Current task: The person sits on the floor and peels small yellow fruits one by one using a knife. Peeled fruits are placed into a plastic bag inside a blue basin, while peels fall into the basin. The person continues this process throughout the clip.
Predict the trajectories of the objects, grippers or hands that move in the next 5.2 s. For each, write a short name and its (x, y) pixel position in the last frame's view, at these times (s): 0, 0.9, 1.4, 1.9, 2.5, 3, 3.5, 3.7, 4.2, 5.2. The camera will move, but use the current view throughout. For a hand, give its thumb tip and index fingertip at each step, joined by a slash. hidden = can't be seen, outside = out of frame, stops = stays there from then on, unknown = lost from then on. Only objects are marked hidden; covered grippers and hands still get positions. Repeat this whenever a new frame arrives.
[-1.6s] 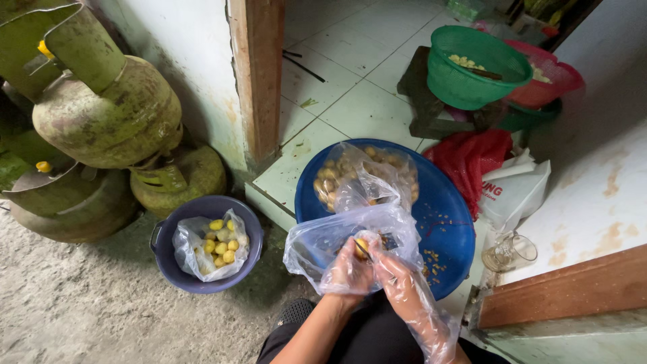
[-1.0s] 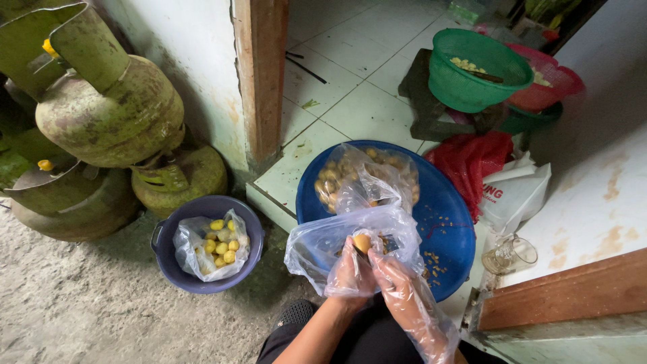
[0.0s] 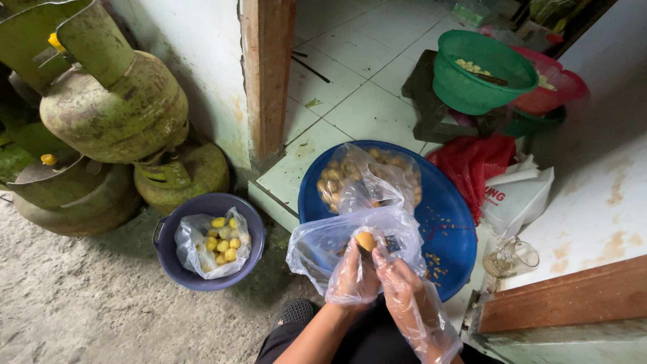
small yellow fruit: (365, 241) (374, 253) (361, 245) (366, 250) (365, 245) (369, 249) (364, 241) stops
small dark knife: (366, 256) (374, 240) (360, 257) (371, 247) (367, 248) (371, 244) (372, 241) (375, 240) (364, 247) (367, 247)
left hand: (351, 241)/(373, 234) (363, 247)/(378, 242) (346, 239)/(368, 239) (354, 244)/(373, 245) (350, 240)/(366, 238) (353, 239)/(375, 234) (350, 233)/(371, 232) (351, 239)/(374, 236) (371, 248)/(368, 237) (355, 242)/(372, 236)
right hand: (383, 274)/(375, 251) (388, 261)/(382, 240) (375, 277)/(367, 257) (386, 263)/(378, 244) (383, 267)/(377, 248) (387, 262)/(381, 246) (386, 261)/(380, 244) (388, 258)/(383, 242) (381, 265)/(376, 248) (384, 265)/(378, 248)

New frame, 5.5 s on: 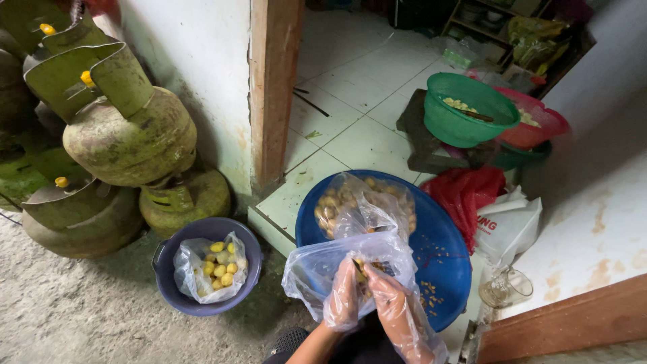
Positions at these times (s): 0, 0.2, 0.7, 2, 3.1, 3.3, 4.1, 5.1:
small yellow fruit: (359, 266) (366, 272) (365, 272) (352, 267) (325, 262) (317, 261) (310, 255) (316, 262)
small dark knife: (360, 269) (367, 261) (365, 264) (350, 271) (344, 265) (342, 269) (311, 267) (315, 260)
left hand: (346, 268)/(362, 260) (357, 272)/(366, 257) (356, 272)/(368, 262) (343, 269)/(358, 266) (309, 257)/(324, 256) (303, 256)/(320, 254) (317, 258)/(324, 247) (307, 254)/(324, 254)
right hand: (374, 285)/(368, 269) (379, 278)/(374, 261) (378, 281)/(374, 265) (363, 285)/(358, 271) (363, 285)/(350, 272) (358, 286)/(354, 272) (328, 285)/(319, 269) (332, 281)/(324, 259)

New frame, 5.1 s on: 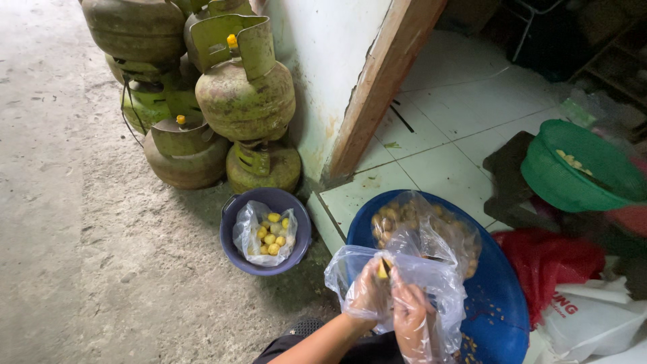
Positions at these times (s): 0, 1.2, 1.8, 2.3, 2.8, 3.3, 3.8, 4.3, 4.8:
small yellow fruit: (383, 269) (380, 266) (385, 272) (383, 270) (383, 275) (381, 273) (394, 281) (378, 270) (381, 276)
left hand: (376, 259)/(393, 265) (368, 258)/(383, 260) (375, 262)/(391, 267) (374, 260)/(388, 267) (375, 263)/(388, 265) (373, 259)/(384, 267) (403, 298)/(404, 276) (369, 253)/(384, 264) (373, 258)/(385, 268)
right hand: (396, 293)/(395, 270) (393, 299)/(390, 278) (397, 298)/(400, 286) (394, 298)/(394, 277) (399, 300)/(397, 282) (393, 299)/(393, 281) (406, 293)/(406, 275) (394, 299)/(391, 285) (394, 292)/(393, 270)

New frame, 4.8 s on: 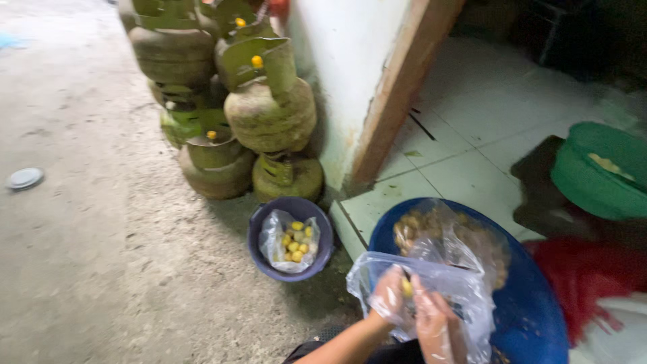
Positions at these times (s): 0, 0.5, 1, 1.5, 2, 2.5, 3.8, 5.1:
small yellow fruit: (406, 286) (395, 270) (412, 269) (415, 272) (419, 275) (419, 274) (433, 286) (425, 281)
small dark knife: (407, 275) (431, 276) (441, 284) (442, 285) (424, 285) (421, 286) (440, 275) (426, 288)
left hand: (398, 268)/(411, 278) (390, 258)/(401, 264) (401, 266)/(412, 261) (405, 272)/(418, 260) (407, 271)/(424, 271) (407, 271)/(424, 270) (430, 286)/(436, 276) (429, 299)/(423, 278)
right hand: (419, 302)/(417, 280) (445, 302)/(438, 283) (458, 313)/(445, 290) (456, 315)/(445, 293) (435, 306)/(433, 288) (433, 307)/(428, 285) (451, 300)/(448, 278) (434, 311)/(435, 293)

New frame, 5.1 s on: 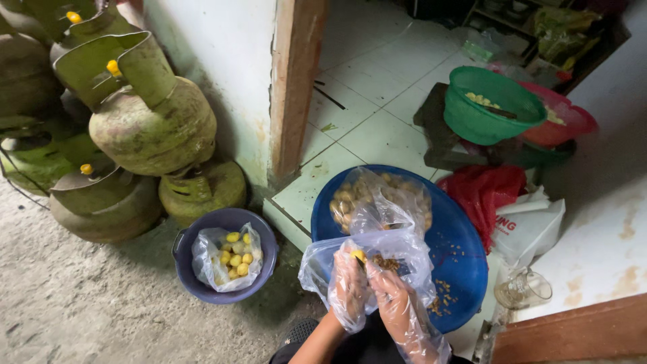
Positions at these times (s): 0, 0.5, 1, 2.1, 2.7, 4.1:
small yellow fruit: (358, 257) (364, 263) (368, 261) (370, 262) (359, 258) (370, 266)
small dark knife: (361, 263) (368, 260) (377, 258) (379, 259) (365, 267) (372, 261)
left hand: (366, 273)/(355, 255) (359, 265)/(365, 249) (360, 263)/(370, 250) (363, 262)/(374, 259) (348, 261)/(362, 257) (359, 258)/(378, 264)
right hand: (374, 281)/(369, 264) (382, 275)/(377, 260) (391, 274)/(385, 260) (392, 272)/(385, 257) (381, 285)/(372, 268) (387, 273)/(380, 259)

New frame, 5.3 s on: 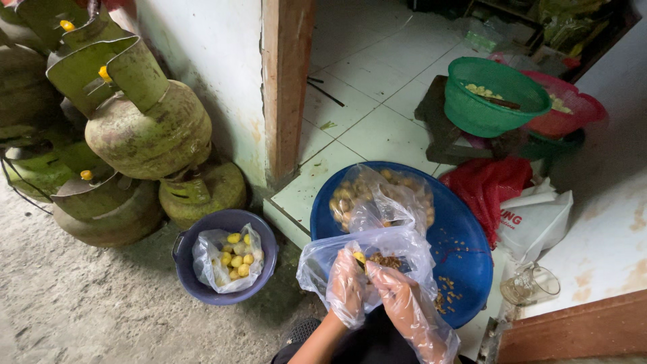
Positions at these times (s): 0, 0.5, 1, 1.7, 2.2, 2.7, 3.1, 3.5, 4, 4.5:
small yellow fruit: (359, 259) (364, 263) (344, 254) (335, 260) (325, 256) (332, 260) (338, 257) stops
small dark knife: (361, 265) (368, 261) (345, 265) (337, 254) (348, 255) (354, 260) (360, 257) (365, 261) (355, 253) (343, 255)
left hand: (344, 255)/(363, 253) (353, 256)/(367, 258) (331, 256)/(347, 255) (327, 256)/(341, 255) (315, 246)/(331, 246) (314, 252)/(335, 249) (323, 251)/(345, 249) (319, 249)/(336, 248) (318, 248)/(344, 246) (324, 251)/(346, 246)
right hand: (376, 277)/(370, 264) (378, 272)/(373, 259) (360, 279)/(352, 265) (350, 264)/(344, 251) (366, 274)/(354, 257) (369, 273)/(358, 258) (374, 278)/(363, 257) (374, 272)/(368, 257) (365, 264)/(358, 250) (359, 274)/(352, 253)

